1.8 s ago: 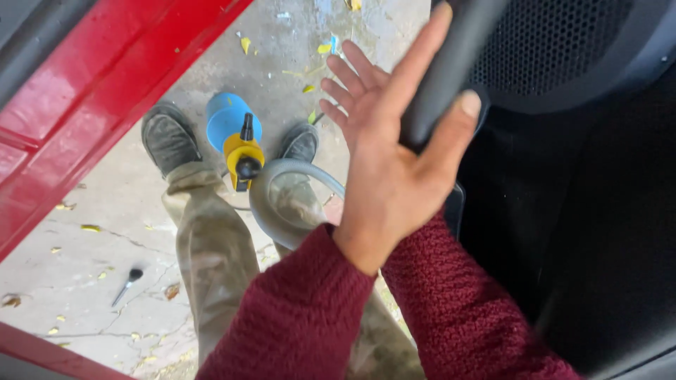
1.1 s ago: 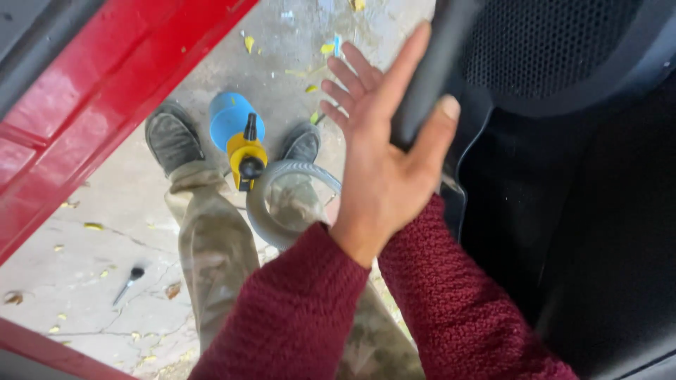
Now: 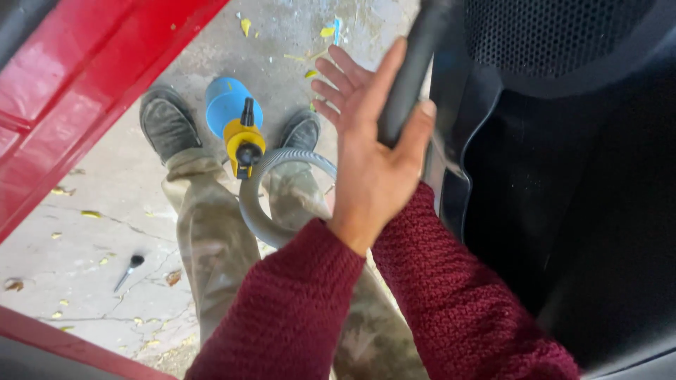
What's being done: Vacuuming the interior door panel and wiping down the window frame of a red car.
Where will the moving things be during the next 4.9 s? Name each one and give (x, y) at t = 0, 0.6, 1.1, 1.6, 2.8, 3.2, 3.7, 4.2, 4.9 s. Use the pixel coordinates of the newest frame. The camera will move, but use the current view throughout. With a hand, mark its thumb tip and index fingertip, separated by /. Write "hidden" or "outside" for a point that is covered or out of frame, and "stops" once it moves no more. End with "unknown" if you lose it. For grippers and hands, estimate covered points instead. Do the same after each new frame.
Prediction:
grey vacuum hose with black nozzle: (408, 82) (404, 89) (419, 112) (437, 126) (401, 105) (406, 110) (406, 62) (427, 155) (441, 166)
left hand: (428, 113)/(392, 48) (424, 118)/(390, 55) (430, 136)/(401, 74) (441, 149)/(415, 94) (422, 132)/(388, 77) (423, 137)/(394, 79) (430, 88)/(396, 17) (437, 191)/(415, 133) (459, 200)/(433, 139)
right hand: (365, 71)/(330, 57) (368, 74)/(333, 54) (357, 78)/(326, 61) (350, 81)/(324, 65) (334, 100)/(309, 88) (335, 84)/(308, 71) (407, 87)/(375, 29) (335, 87)/(310, 72) (338, 86)/(312, 72)

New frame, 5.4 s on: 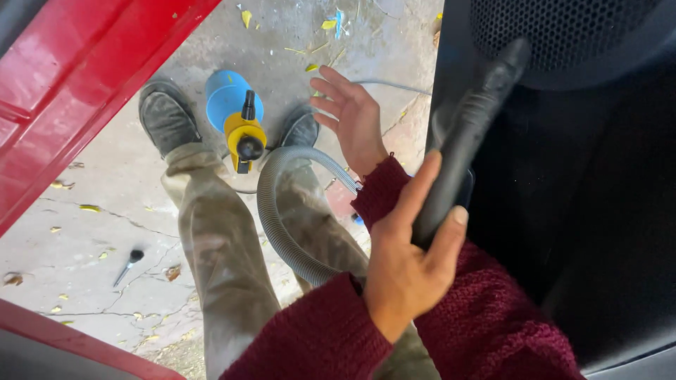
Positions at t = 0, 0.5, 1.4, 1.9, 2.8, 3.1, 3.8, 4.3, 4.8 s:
grey vacuum hose with black nozzle: (451, 177) (458, 168) (451, 122) (466, 112) (467, 115) (506, 108) (576, 148) (439, 189) (464, 205)
left hand: (469, 228)/(444, 170) (464, 217)/(439, 161) (462, 152)/(429, 94) (473, 141)/(444, 76) (490, 168)/(463, 91) (502, 132)/(461, 25) (520, 207)/(571, 161) (404, 206)/(473, 193) (495, 246)/(467, 171)
right hand: (347, 87)/(323, 73) (359, 65)/(330, 45) (353, 60)/(327, 43) (355, 56)/(327, 39) (373, 53)/(343, 28) (390, 47)/(346, 21) (366, 59)/(335, 36) (362, 86)/(337, 70) (389, 145)/(357, 123)

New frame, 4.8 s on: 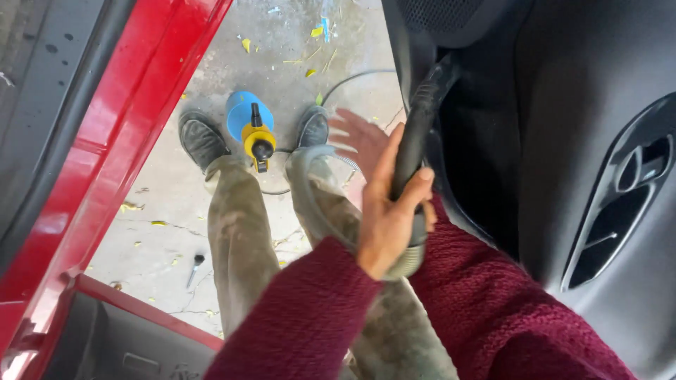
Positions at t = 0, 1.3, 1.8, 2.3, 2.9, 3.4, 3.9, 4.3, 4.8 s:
grey vacuum hose with black nozzle: (410, 153) (429, 236) (438, 253) (404, 346) outside outside (633, 358) (517, 114) (665, 356)
left hand: (436, 180)/(410, 127) (443, 256)/(422, 206) (448, 270)/(429, 225) outside/(390, 315) outside outside outside/(610, 290) (574, 126)/(489, 11) outside/(643, 282)
right hand: (367, 123)/(340, 111) (355, 208)/(339, 197) (358, 211)/(341, 200) (420, 239)/(374, 238) outside outside/(668, 379) outside outside outside

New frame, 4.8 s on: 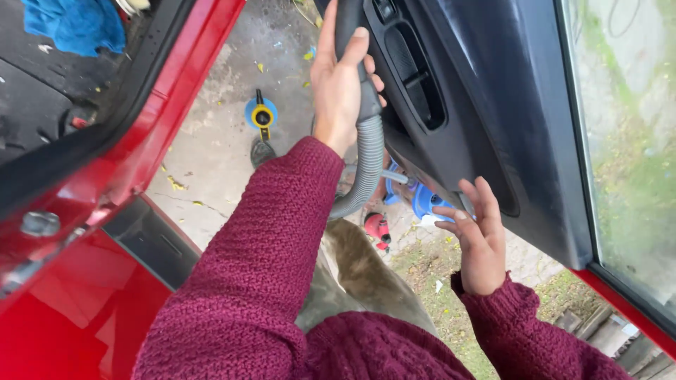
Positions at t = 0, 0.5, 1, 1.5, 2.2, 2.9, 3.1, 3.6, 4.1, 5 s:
grey vacuum hose with black nozzle: (350, 26) (417, 138) (468, 243) (445, 219) (424, 215) (428, 271) (411, 261) outside outside (417, 268)
left hand: (359, 34)/outside (466, 207)/(436, 165) (488, 291)/(470, 255) (455, 268)/(452, 243) (438, 295)/(455, 259) outside/(494, 367) (459, 379)/(470, 357) outside outside (431, 284)/(425, 266)
right hand: (461, 216)/(480, 179) (515, 278)/(530, 244) (514, 284)/(526, 253) (509, 282)/(521, 249) (506, 271)/(505, 243) (576, 329)/(521, 311) (541, 318)/(494, 291) (482, 264)/(505, 217) (494, 259)/(523, 217) (486, 236)/(477, 230)

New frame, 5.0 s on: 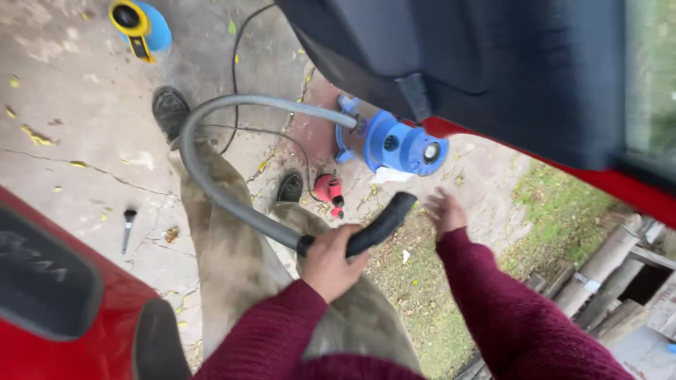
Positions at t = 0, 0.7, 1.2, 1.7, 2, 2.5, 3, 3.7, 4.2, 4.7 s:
grey vacuum hose with black nozzle: (364, 239) (414, 198) (423, 191) (404, 184) (331, 219) (176, 174) stops
left hand: (367, 253)/(359, 228) (417, 208)/(409, 196) (425, 202)/(416, 191) (403, 195)/(397, 186) (363, 209)/(359, 199) outside outside unknown
right hand: (449, 191)/(438, 186) (457, 149)/(453, 144) (455, 149)/(444, 152) (451, 144)/(452, 137) (353, 169)/(346, 161) (145, 39)/(130, 21) outside outside outside unknown

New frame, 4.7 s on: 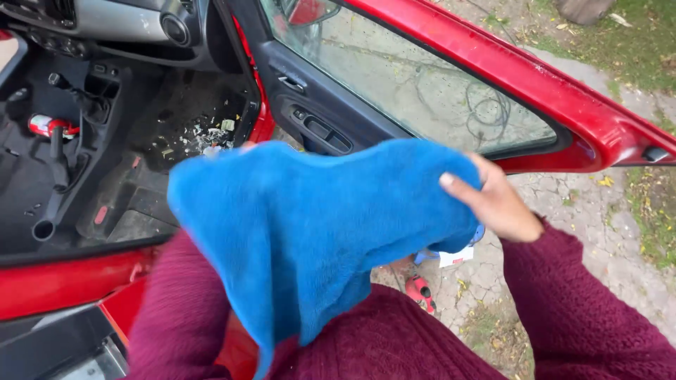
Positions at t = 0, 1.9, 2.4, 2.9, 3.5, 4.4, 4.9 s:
blue microfiber cloth: (317, 227) (460, 126) (291, 37) (289, 35) (293, 27) (487, 170) (553, 180)
left hand: (267, 240)/(281, 236) (480, 115)/(480, 88) (347, 43)/(339, 17) (307, 20)/(302, 0) (317, 27)/(301, 0) (522, 176)/(544, 168) (576, 150)/(561, 148)

